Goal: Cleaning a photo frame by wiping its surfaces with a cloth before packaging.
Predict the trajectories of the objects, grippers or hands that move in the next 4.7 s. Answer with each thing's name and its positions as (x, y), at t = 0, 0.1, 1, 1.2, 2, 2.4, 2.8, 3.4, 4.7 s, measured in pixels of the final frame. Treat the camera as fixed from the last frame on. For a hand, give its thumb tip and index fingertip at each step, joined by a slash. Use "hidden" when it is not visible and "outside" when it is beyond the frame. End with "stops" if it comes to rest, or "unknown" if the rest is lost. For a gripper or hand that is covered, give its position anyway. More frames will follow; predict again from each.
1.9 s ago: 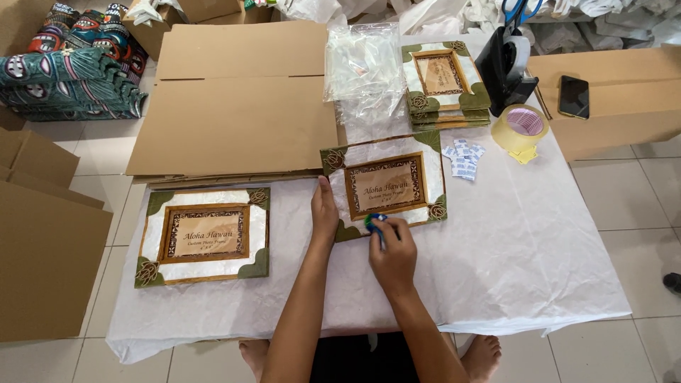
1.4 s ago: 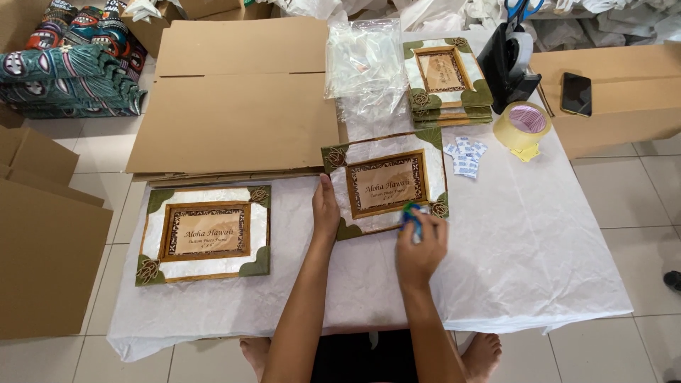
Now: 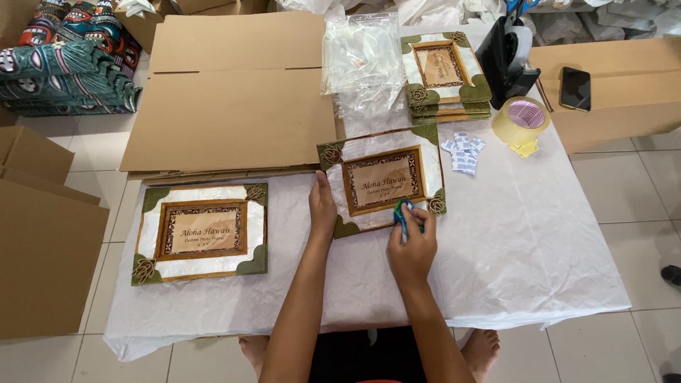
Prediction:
blue, green and white cloth: (403, 214) (399, 215) (397, 214) (386, 217) (398, 214) (383, 216) (367, 219) (376, 218) (388, 210)
right hand: (403, 224)/(403, 204) (398, 225)/(396, 206) (398, 225)/(391, 205) (389, 226)/(379, 209) (399, 224)/(394, 205) (384, 227)/(377, 210) (365, 230)/(355, 214) (371, 228)/(362, 218) (380, 226)/(369, 217)

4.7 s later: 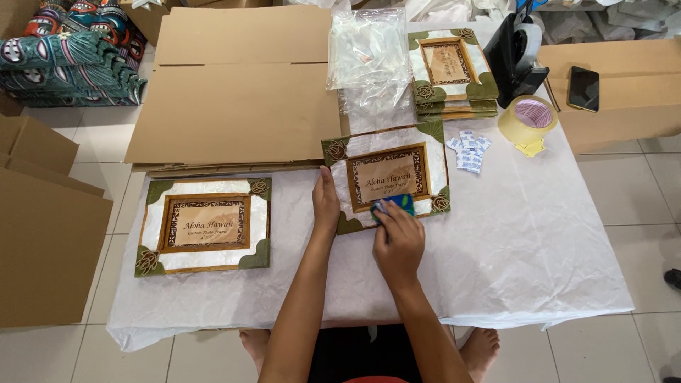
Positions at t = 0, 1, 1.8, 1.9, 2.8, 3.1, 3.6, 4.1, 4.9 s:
blue, green and white cloth: (393, 206) (400, 206) (404, 207) (398, 207) (369, 217) (382, 213) (401, 212) (393, 214) (396, 221)
right hand: (384, 223)/(373, 213) (371, 217)/(388, 189) (363, 223)/(393, 193) (359, 226)/(386, 194) (345, 240)/(350, 206) (355, 230)/(368, 198) (377, 219)/(411, 194) (369, 223)/(406, 196) (405, 218)/(402, 211)

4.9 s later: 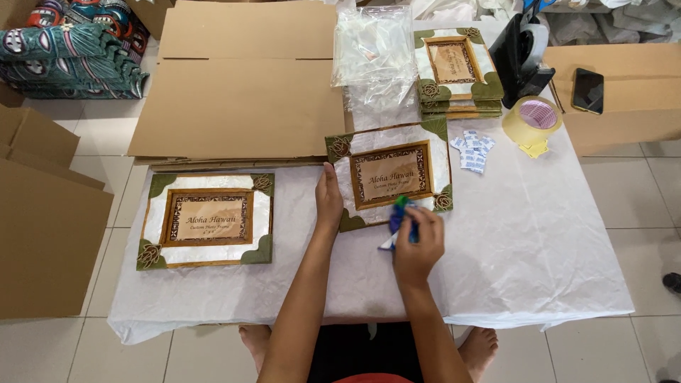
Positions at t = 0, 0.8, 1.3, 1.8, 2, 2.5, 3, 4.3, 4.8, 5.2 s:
blue, green and white cloth: (399, 219) (359, 212) (402, 212) (421, 204) (408, 204) (380, 208) (397, 211) (387, 208) (376, 209) (411, 208)
right hand: (408, 217)/(406, 210) (359, 227)/(350, 219) (403, 217)/(397, 205) (391, 210)/(416, 189) (374, 215)/(402, 188) (348, 235)/(360, 200) (366, 221)/(383, 193) (352, 231)/(372, 195) (348, 236)/(351, 203) (384, 212)/(406, 186)

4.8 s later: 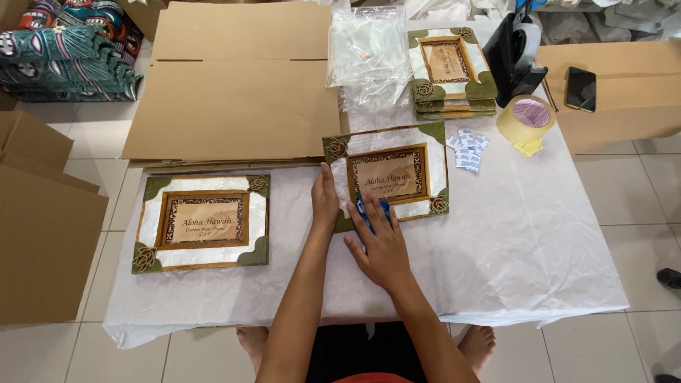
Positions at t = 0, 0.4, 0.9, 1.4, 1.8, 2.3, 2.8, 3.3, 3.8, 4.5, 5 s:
blue, green and white cloth: (371, 209) (407, 208) (406, 206) (367, 208) (377, 196) (399, 194) (382, 197) (390, 195) (396, 201) (374, 195) (408, 196)
right hand: (344, 236)/(346, 203) (380, 212)/(401, 186) (371, 215)/(403, 189) (366, 230)/(353, 209) (369, 212)/(372, 192) (376, 206)/(384, 180) (358, 217)/(362, 188) (369, 211)/(368, 186) (403, 208)/(404, 186) (372, 205)/(371, 194) (423, 196)/(416, 189)

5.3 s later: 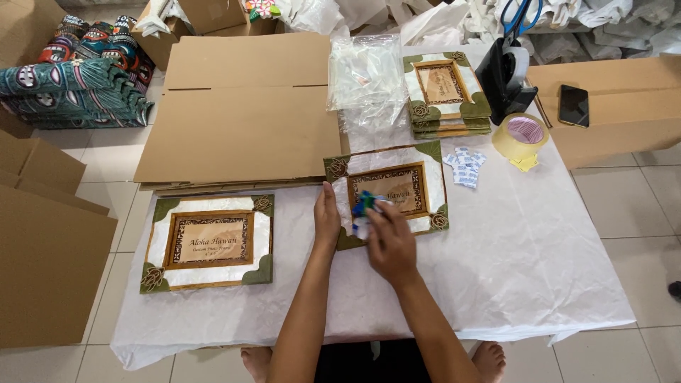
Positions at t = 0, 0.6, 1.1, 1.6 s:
blue, green and white cloth: (366, 211) (399, 200) (365, 202) (392, 195)
right hand: (370, 225)/(366, 211) (398, 211)/(397, 205) (366, 225)/(362, 204) (388, 213)/(388, 201)

